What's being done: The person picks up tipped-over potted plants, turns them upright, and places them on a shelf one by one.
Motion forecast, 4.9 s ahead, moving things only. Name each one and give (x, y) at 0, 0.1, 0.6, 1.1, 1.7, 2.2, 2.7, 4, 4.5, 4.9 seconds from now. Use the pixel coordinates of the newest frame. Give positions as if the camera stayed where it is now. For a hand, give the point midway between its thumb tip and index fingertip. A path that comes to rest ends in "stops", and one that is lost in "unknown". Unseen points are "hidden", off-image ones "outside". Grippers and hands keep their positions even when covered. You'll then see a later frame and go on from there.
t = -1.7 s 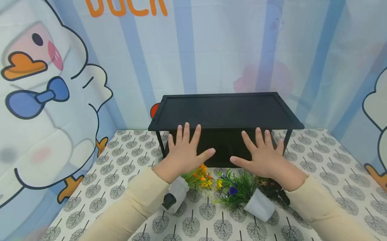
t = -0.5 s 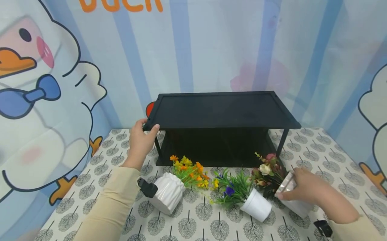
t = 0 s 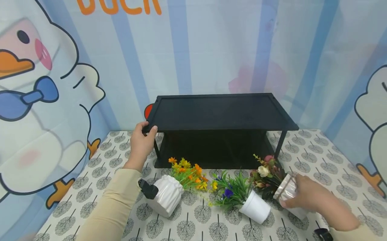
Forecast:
roses in white ribbed pot: (284, 189) (284, 189) (284, 188) (284, 188) (283, 188) (283, 188) (284, 187) (291, 186) (297, 189) (301, 190)
right hand: (281, 184) (282, 184) (283, 186) (284, 187) (284, 187) (284, 186) (284, 187) (290, 186) (293, 190) (295, 195)

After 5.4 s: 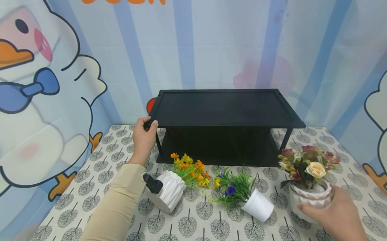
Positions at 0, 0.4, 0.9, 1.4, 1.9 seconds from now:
roses in white ribbed pot: (309, 186) (313, 176) (315, 157) (310, 141) (305, 125)
right hand: (302, 192) (300, 181) (300, 161) (296, 150) (291, 134)

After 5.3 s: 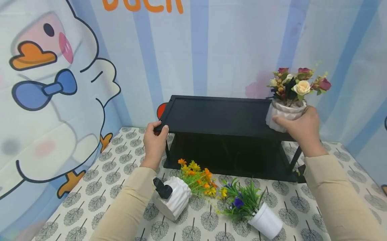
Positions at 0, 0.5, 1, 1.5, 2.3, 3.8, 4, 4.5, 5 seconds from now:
purple flowers in smooth white pot: (253, 211) (253, 211) (253, 211) (253, 211) (253, 209) (254, 205) (255, 202) (254, 195) (251, 201)
right hand: (278, 113) (282, 112) (278, 130) (266, 163) (253, 202) (253, 203) (254, 201) (251, 196) (247, 199)

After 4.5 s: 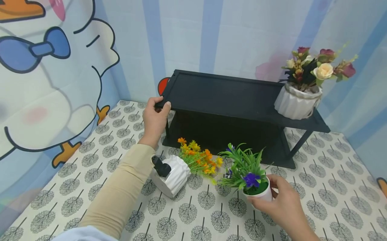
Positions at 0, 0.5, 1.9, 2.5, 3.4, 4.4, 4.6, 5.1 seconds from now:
purple flowers in smooth white pot: (254, 182) (250, 188) (247, 191) (249, 191) (255, 181) (267, 120) (263, 110) (252, 95)
right hand: (250, 183) (246, 185) (244, 189) (246, 191) (251, 178) (261, 119) (255, 112) (246, 95)

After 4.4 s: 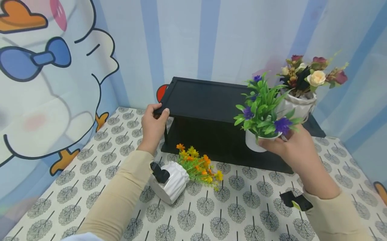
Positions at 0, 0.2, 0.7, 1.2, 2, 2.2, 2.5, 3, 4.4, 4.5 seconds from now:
purple flowers in smooth white pot: (264, 125) (260, 115) (249, 101) (241, 95) stops
left hand: (167, 108) (167, 108) (167, 108) (166, 108) (167, 109) (167, 108) (167, 109) (167, 108) (173, 156) (174, 160)
right hand: (257, 124) (252, 118) (243, 100) (235, 99) (236, 101) (235, 101) (235, 101) (249, 109) (307, 124) (310, 125)

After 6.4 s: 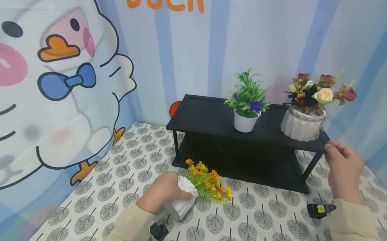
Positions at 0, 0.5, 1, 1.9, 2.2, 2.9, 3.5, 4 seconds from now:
orange and yellow flowers in white ribbed pot: (192, 188) (191, 187) (195, 181) (190, 182) (188, 183) stops
left hand: (186, 186) (186, 186) (190, 176) (184, 177) (182, 179) stops

